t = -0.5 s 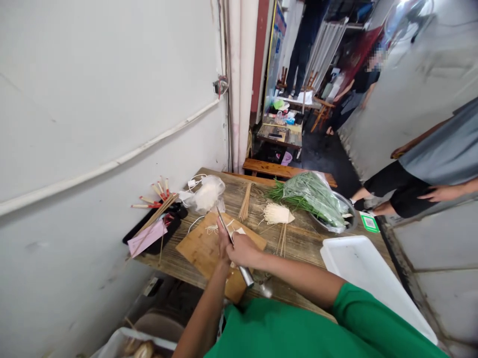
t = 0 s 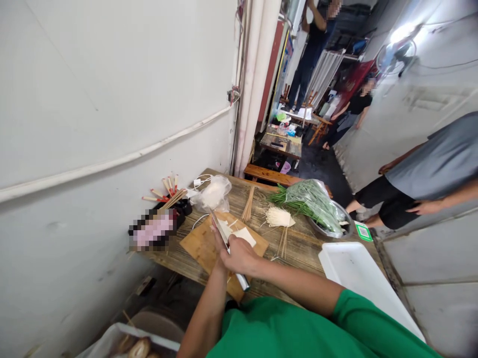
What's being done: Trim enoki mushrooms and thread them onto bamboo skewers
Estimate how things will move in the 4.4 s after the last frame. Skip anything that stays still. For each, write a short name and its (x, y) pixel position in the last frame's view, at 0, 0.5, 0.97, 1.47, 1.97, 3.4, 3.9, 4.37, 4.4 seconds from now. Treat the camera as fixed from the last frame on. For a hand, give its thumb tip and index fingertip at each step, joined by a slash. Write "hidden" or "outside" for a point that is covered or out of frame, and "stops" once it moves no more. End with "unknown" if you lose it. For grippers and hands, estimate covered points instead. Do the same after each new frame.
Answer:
steel cleaver: (222, 236) (235, 234) (322, 260) (329, 268) (321, 265) (320, 285) stops
flat slice of enoki mushrooms: hidden (227, 237) (230, 230) (227, 227) (225, 224) (228, 240) (231, 240) (232, 246) (232, 245)
right hand: (225, 251)/(229, 247) (243, 252)/(241, 247) (315, 284)/(310, 277) (320, 291)/(314, 279) (316, 289)/(317, 283) (248, 211)/(250, 210) (249, 221)/(250, 222) (246, 233)/(246, 234) (248, 236)/(248, 236)

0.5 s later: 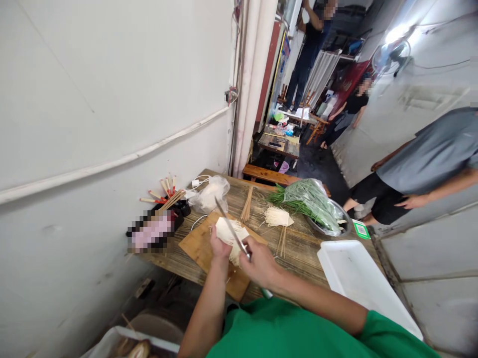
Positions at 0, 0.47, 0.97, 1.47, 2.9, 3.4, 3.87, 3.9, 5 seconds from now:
steel cleaver: (235, 234) (321, 259) (329, 267) (320, 264) (319, 284) stops
flat slice of enoki mushrooms: (227, 237) (229, 230) (227, 227) (224, 224) (227, 240) (230, 240) (231, 246) (231, 245) (249, 233)
bamboo skewer: hidden hidden hidden hidden hidden (250, 209) hidden hidden (278, 219)
right hand: (243, 252)/(241, 247) (315, 283)/(310, 276) (319, 289)/(313, 278) (316, 287)/(316, 282) (248, 211)/(249, 210) (249, 221)/(250, 222) (246, 233)/(246, 234) (248, 236)/(247, 236) (261, 215)/(259, 215)

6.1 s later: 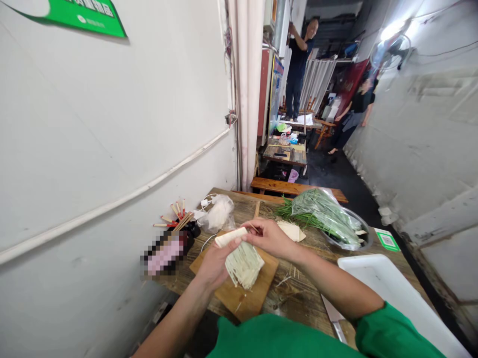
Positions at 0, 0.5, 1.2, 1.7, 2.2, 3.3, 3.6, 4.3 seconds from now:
flat slice of enoki mushrooms: (240, 257) (238, 255) (248, 252) (250, 253) stops
bamboo skewer: hidden (271, 239) (317, 244) (325, 247) (329, 249) stops
left hand: (241, 239)/(245, 229) (239, 238)/(244, 232) (250, 237)/(255, 233) (252, 240)/(257, 237) (257, 241)/(260, 238) (259, 243)/(261, 240) (259, 242)/(261, 240) (262, 246)/(262, 243)
right hand: (242, 238)/(240, 231) (255, 239)/(242, 236) (274, 243)/(262, 234) (276, 245)/(267, 238) (283, 245)/(271, 240) (284, 247)/(270, 240) stops

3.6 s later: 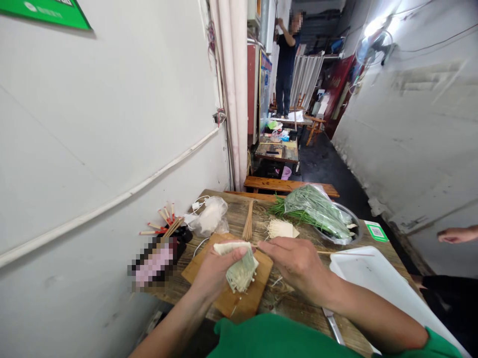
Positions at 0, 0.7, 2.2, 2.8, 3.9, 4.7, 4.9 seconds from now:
flat slice of enoki mushrooms: (240, 263) (239, 263) (246, 266) (251, 264) (254, 264) stops
bamboo skewer: (319, 252) (317, 253) (295, 251) (298, 252) (296, 249) stops
left hand: (246, 249)/(249, 247) (249, 253)/(250, 249) (253, 254)/(255, 249) (259, 253)/(260, 247) (256, 252)/(259, 247) (258, 254)/(260, 248) (259, 251)/(260, 242)
right hand: (271, 253)/(256, 247) (272, 255)/(253, 248) (273, 253)/(258, 251) (273, 252)/(261, 254) (272, 251)/(259, 253) (279, 251)/(269, 253) (277, 249)/(269, 252)

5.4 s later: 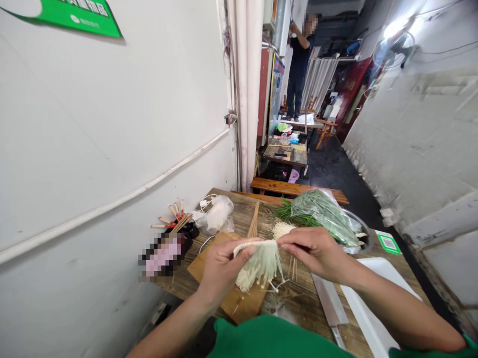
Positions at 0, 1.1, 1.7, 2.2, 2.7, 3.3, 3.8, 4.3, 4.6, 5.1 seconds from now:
flat slice of enoki mushrooms: (263, 260) (266, 271) (274, 286) (264, 281) (264, 334) (259, 305) (260, 296) (264, 301) (266, 301) (263, 314)
bamboo skewer: (302, 248) (308, 261) (313, 265) (317, 273) (338, 297) (320, 294) (321, 286) (321, 284) (320, 286) (320, 296)
left hand: (256, 249)/(259, 242) (262, 261)/(266, 254) (268, 268)/(270, 258) (262, 285)/(270, 274) (261, 338)/(279, 327) (243, 326)/(264, 325) (245, 325)/(264, 312) (254, 325)/(268, 314) (257, 329)/(270, 318) (259, 337)/(274, 318)
right hand: (286, 247)/(278, 252) (291, 263)/(277, 263) (293, 267)/(278, 268) (296, 276)/(283, 277) (313, 341)/(280, 320) (300, 335)/(271, 316) (303, 333)/(273, 314) (299, 325)/(275, 316) (298, 326)/(272, 319) (297, 340)/(265, 313)

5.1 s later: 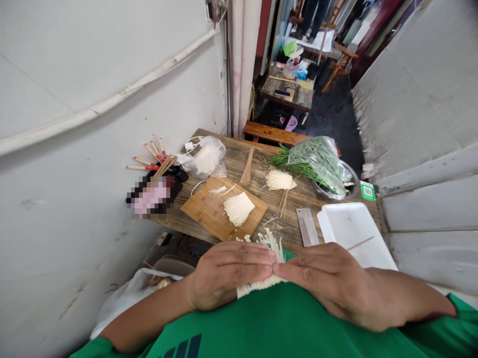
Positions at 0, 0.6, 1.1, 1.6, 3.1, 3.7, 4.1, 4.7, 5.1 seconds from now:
flat slice of enoki mushrooms: (269, 266) (264, 246) (265, 245) (267, 244) (269, 239) (269, 238) (264, 236) (272, 236) (270, 223)
bamboo skewer: (344, 251) (306, 239) (306, 237) (306, 235) (306, 229) (304, 229) (301, 230) (309, 235) (307, 225)
left hand: (263, 286)/(286, 275) (261, 241)/(267, 235) (262, 241)/(263, 235) (265, 242)/(265, 235) (262, 234)/(268, 226) (266, 232)/(272, 224) (263, 232)/(270, 227) (271, 241)/(277, 226) (265, 227)/(272, 213)
right hand: (307, 288)/(272, 267) (291, 240)/(269, 237) (290, 240)/(270, 240) (290, 239)/(270, 238) (287, 231)/(274, 234) (286, 228)/(283, 232) (298, 235)/(287, 234) (298, 237)/(286, 241) (290, 223)/(281, 226)

